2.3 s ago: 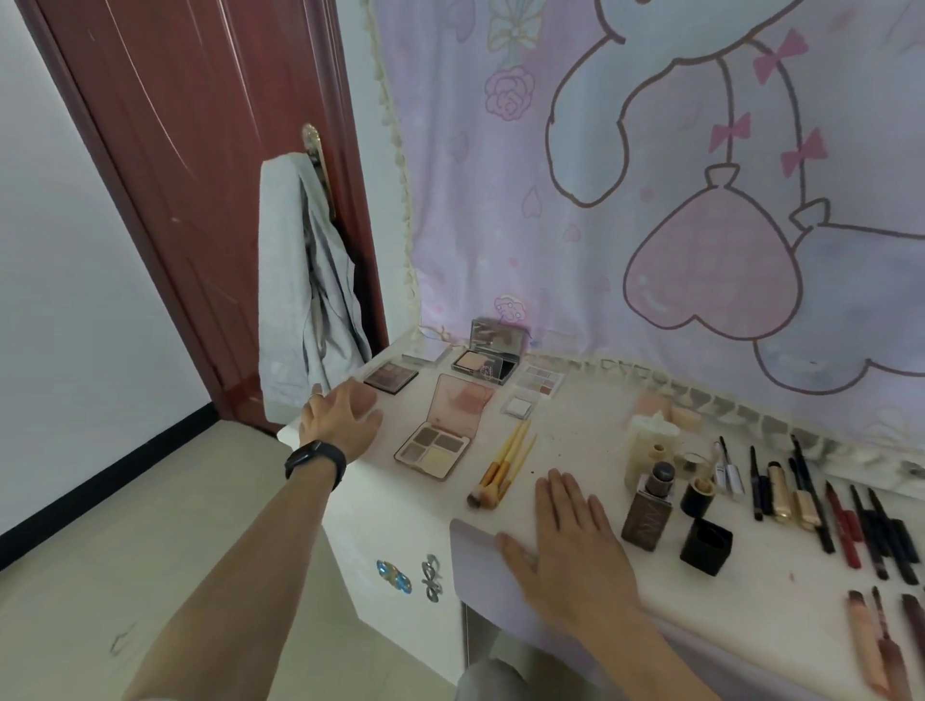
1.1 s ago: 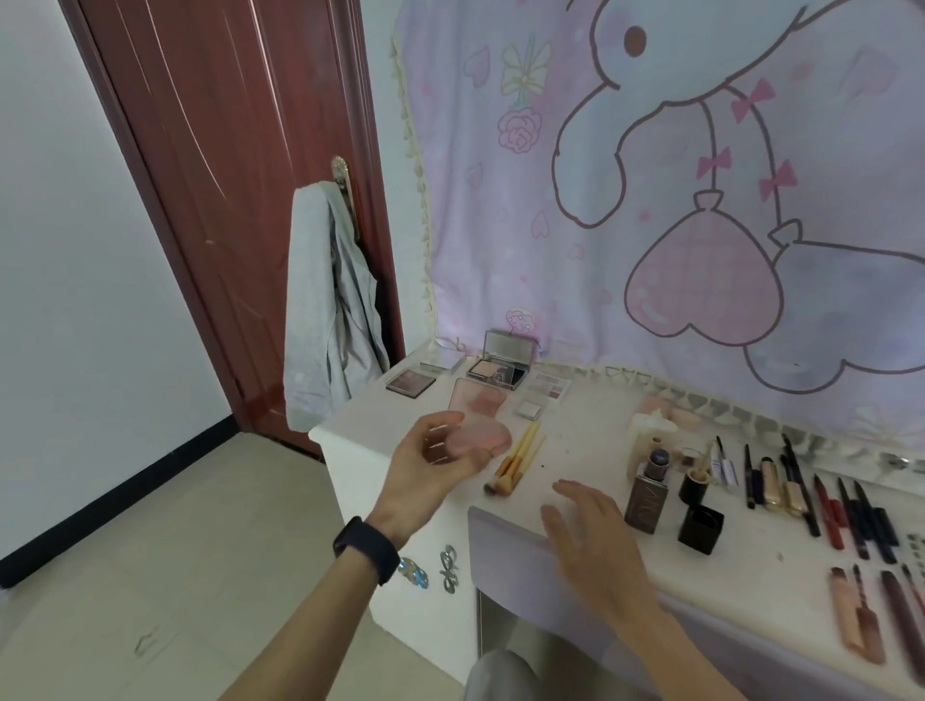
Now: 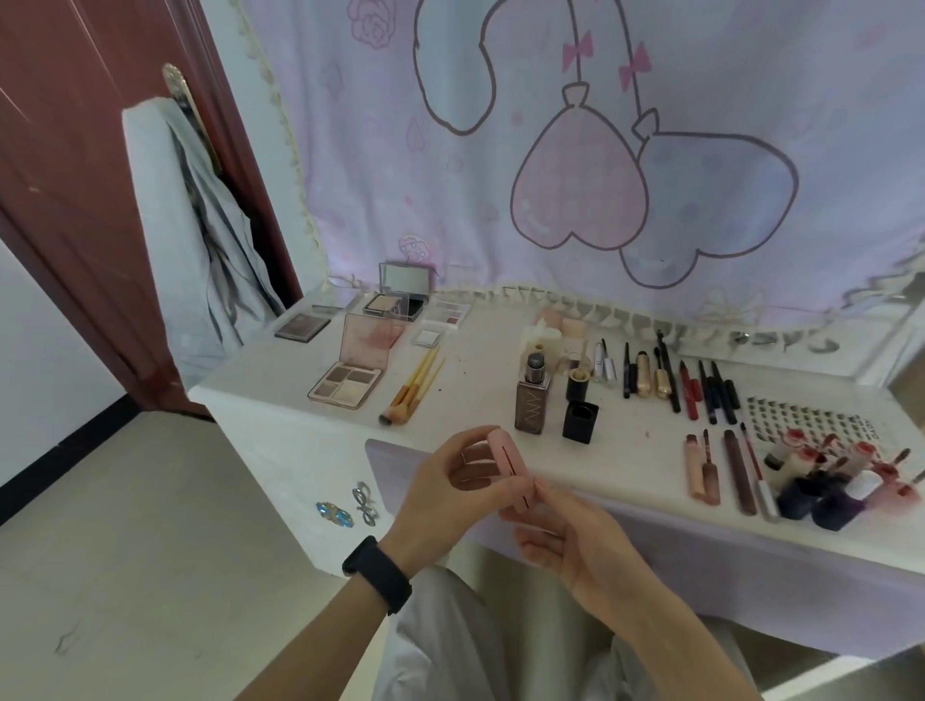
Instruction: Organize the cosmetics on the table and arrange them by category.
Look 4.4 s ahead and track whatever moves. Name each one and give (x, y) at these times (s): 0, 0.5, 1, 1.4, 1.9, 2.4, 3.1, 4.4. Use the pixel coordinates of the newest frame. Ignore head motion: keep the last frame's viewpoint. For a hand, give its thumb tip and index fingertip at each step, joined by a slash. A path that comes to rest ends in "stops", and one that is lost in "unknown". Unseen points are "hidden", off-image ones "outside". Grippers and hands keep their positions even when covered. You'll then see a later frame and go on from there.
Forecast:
round pink powder compact: (510, 465) (513, 482) (507, 480) (506, 487) (500, 459) (508, 445) (483, 444) (423, 438)
left hand: (524, 487)/(504, 433) (522, 524)/(515, 439) (507, 523)/(498, 429) (502, 489)/(497, 478) (512, 469)/(498, 423) (511, 455)/(500, 413) (483, 442)/(486, 421) (439, 458)/(423, 415)
right hand: (535, 486)/(509, 488) (512, 491)/(511, 482) (496, 503)/(501, 452) (494, 537)/(508, 448) (507, 471)/(502, 440) (517, 460)/(509, 425) (493, 456)/(485, 422) (444, 415)/(438, 411)

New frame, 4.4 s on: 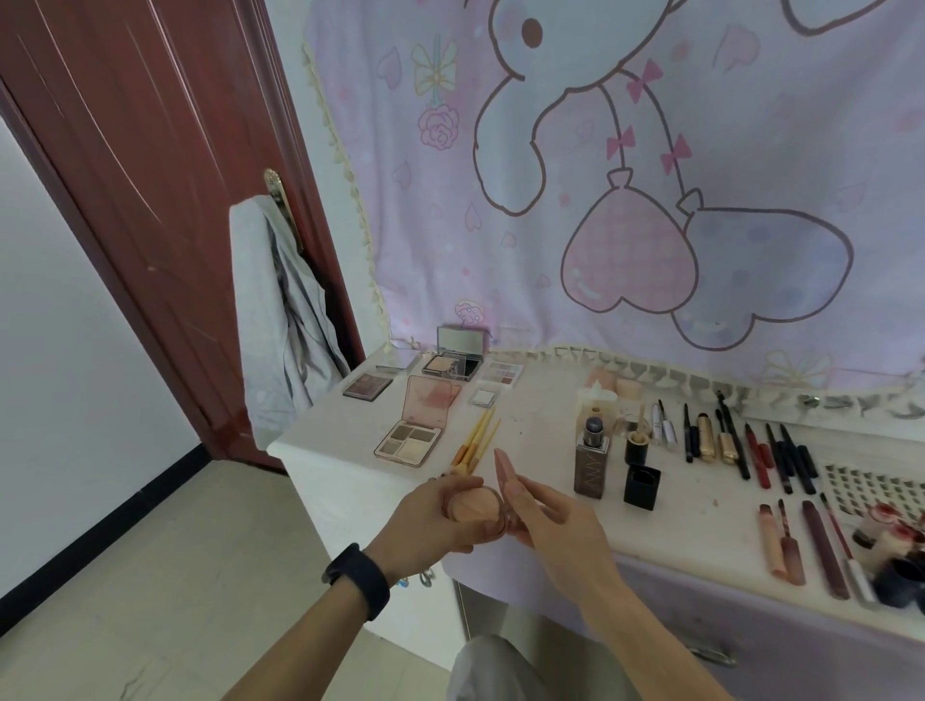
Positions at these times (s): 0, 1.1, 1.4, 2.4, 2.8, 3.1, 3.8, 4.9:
round pink powder compact: (484, 499) (466, 499) (421, 478) (332, 400) (336, 404) (334, 398) (329, 415) (329, 415)
dark eyeshadow palette with clear lid: (367, 386) (367, 386) (367, 386) (367, 386) (367, 386) (367, 386) (371, 384) (411, 319)
left hand: (502, 521)/(485, 476) (482, 547)/(488, 477) (444, 527)/(439, 466) (355, 422)/(327, 422) (355, 425)/(309, 411) (347, 417)/(303, 404) (387, 378)/(367, 371) (428, 322)/(413, 308)
right hand: (508, 478)/(500, 473) (493, 473)/(477, 470) (478, 486)/(475, 471) (494, 473)/(508, 442) (495, 473)/(509, 440) (496, 471)/(508, 438) (506, 453)/(519, 418) (509, 454)/(519, 420)

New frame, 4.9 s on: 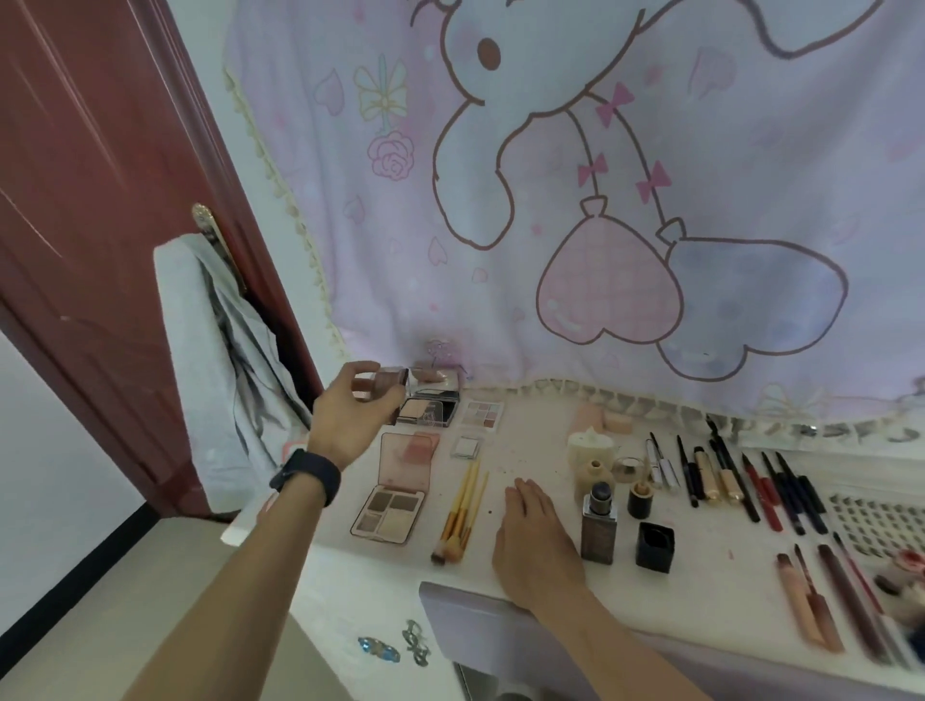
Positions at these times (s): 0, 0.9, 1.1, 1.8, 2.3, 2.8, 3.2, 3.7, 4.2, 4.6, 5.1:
dark eyeshadow palette with clear lid: (382, 384) (598, 638) (631, 662) (641, 680) (618, 695) (577, 650) (547, 664) (534, 665) (511, 660) (502, 652) (405, 582)
left hand: (401, 384)/(381, 367) (617, 686)/(563, 574) outside/(603, 605) outside/(629, 618) outside/(588, 614) (582, 670)/(554, 596) (553, 697)/(544, 604) outside/(543, 605) (524, 696)/(517, 600) (524, 676)/(499, 568) (433, 593)/(409, 526)
right hand: (504, 519)/(510, 476) (633, 659)/(619, 660) (664, 696)/(637, 694) (646, 689)/(639, 677) (635, 697)/(614, 672) (601, 694)/(590, 617) (583, 693)/(569, 618) (557, 671)/(542, 614) (534, 638)/(524, 631) (522, 641)/(508, 604) (517, 608)/(508, 564)

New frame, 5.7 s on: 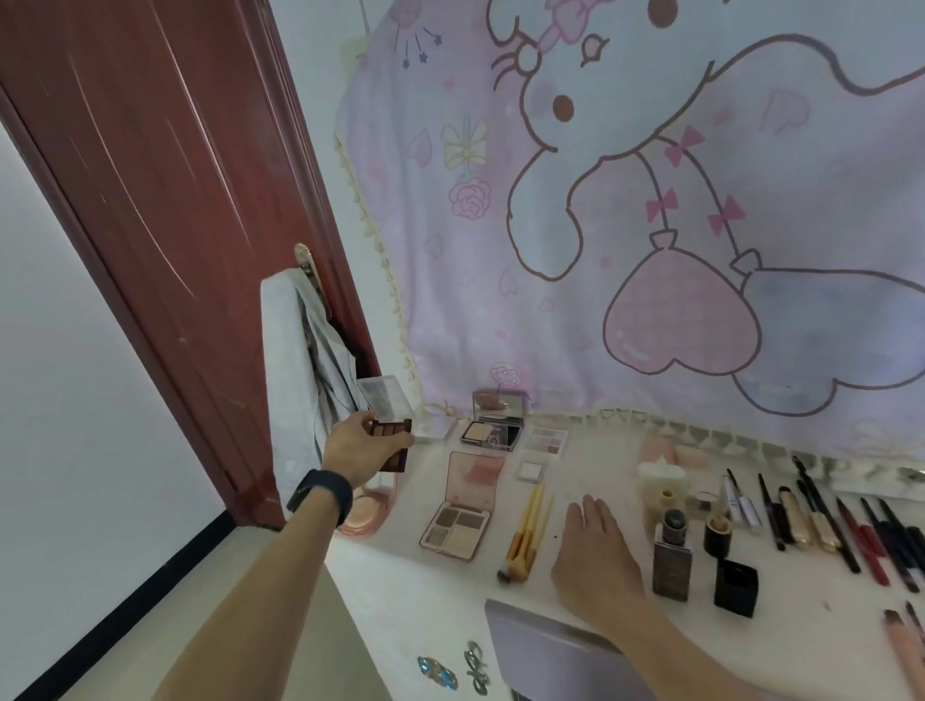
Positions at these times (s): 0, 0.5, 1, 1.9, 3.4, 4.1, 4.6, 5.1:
dark eyeshadow palette with clear lid: (390, 437) (406, 414) (404, 455) (406, 469) stops
white rectangular mirrored palette: (431, 428) (431, 428) (431, 428) (431, 428) hidden (449, 354) (519, 507) (613, 631)
left hand: (411, 434)/(381, 416) (422, 415)/(399, 406) (417, 455)/(393, 446) (418, 468)/(397, 457) (452, 438)/(433, 421) (461, 366)/(445, 352) (532, 541)/(518, 456) (639, 661)/(592, 570)
right hand: (567, 543)/(579, 494) (557, 519)/(575, 487) (558, 521)/(575, 486) (557, 520)/(574, 486) (569, 486)/(587, 453) (572, 487)/(585, 454) (550, 494)/(535, 513) (635, 644)/(609, 653)

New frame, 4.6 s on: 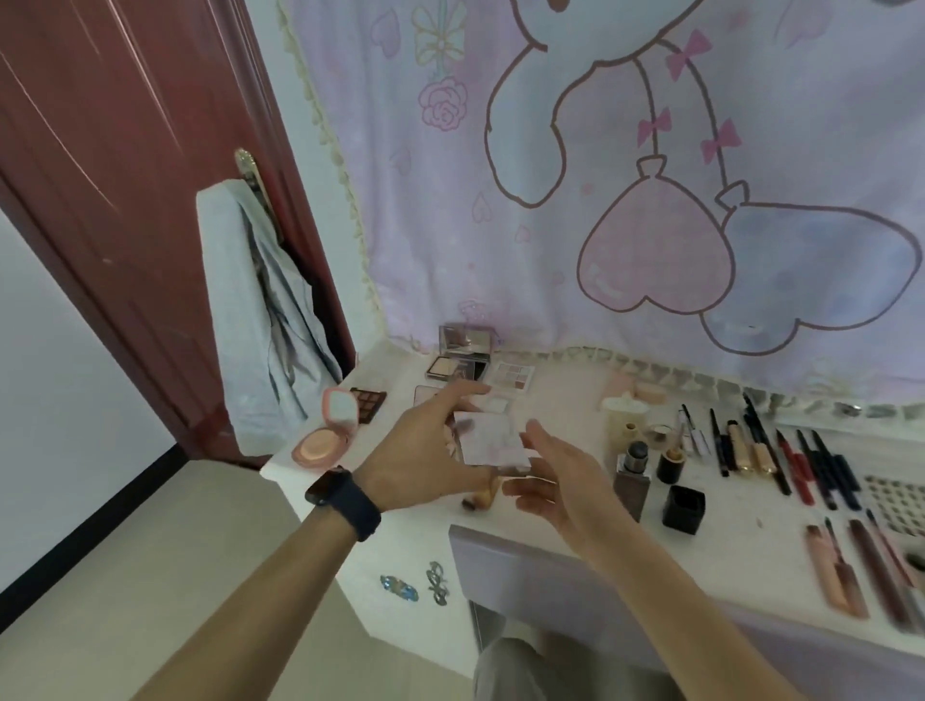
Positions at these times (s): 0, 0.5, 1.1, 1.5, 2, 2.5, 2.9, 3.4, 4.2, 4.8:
white rectangular mirrored palette: (491, 441) (577, 552) (630, 597) (628, 595) (613, 594) (627, 599) (621, 578) (634, 598) (643, 582) (627, 603)
left hand: (503, 474)/(491, 391) (602, 581)/(560, 500) (656, 654)/(643, 550) (662, 657)/(639, 540) (624, 599)/(603, 553) (639, 604)/(629, 555) (644, 634)/(616, 513) (650, 590)/(634, 526) (665, 637)/(649, 531) (636, 585)/(617, 539)
right hand: (522, 429)/(505, 447) (596, 564)/(571, 573) (635, 614)/(604, 579) (630, 613)/(607, 571) (617, 645)/(606, 547) (631, 622)/(608, 546) (641, 584)/(606, 549) (627, 630)/(614, 527) (636, 587)/(610, 541) (631, 621)/(611, 542)

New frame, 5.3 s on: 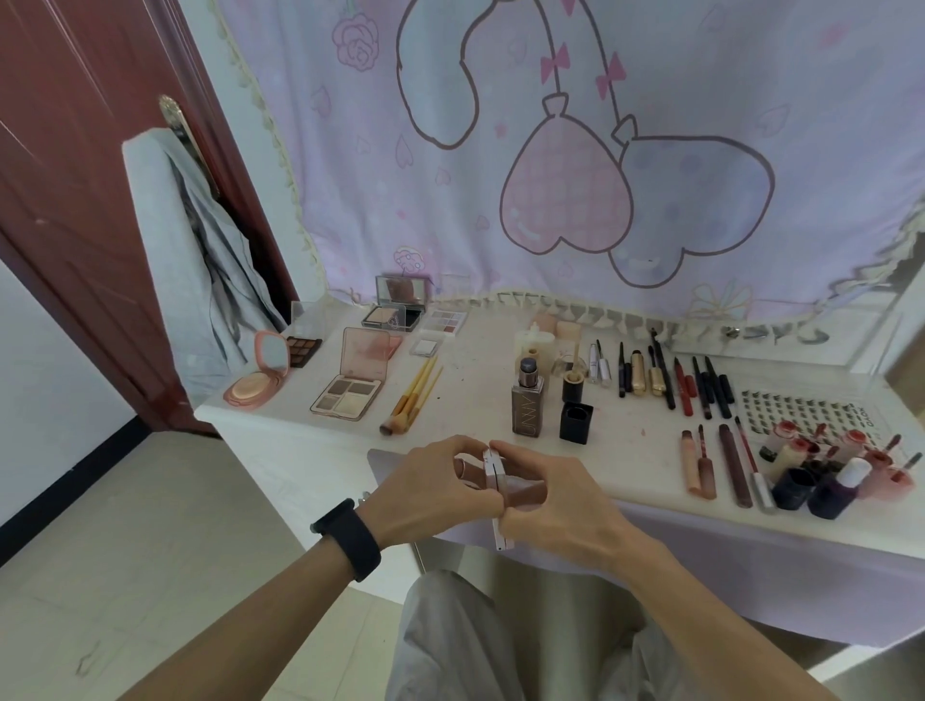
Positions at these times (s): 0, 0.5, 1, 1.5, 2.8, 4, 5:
white rectangular mirrored palette: (497, 496) (479, 486) (452, 440) (443, 450) (419, 452) (293, 258) (339, 262)
left hand: (503, 504)/(499, 459) (487, 490)/(481, 440) (477, 480)/(449, 403) (439, 490)/(419, 412) (430, 497)/(422, 431) (315, 283)/(282, 253) (359, 284)/(329, 276)
right hand: (493, 515)/(469, 445) (467, 505)/(465, 426) (452, 446)/(458, 437) (477, 434)/(456, 444) (447, 403)/(431, 435) (465, 374)/(476, 354) (463, 366)/(477, 335)

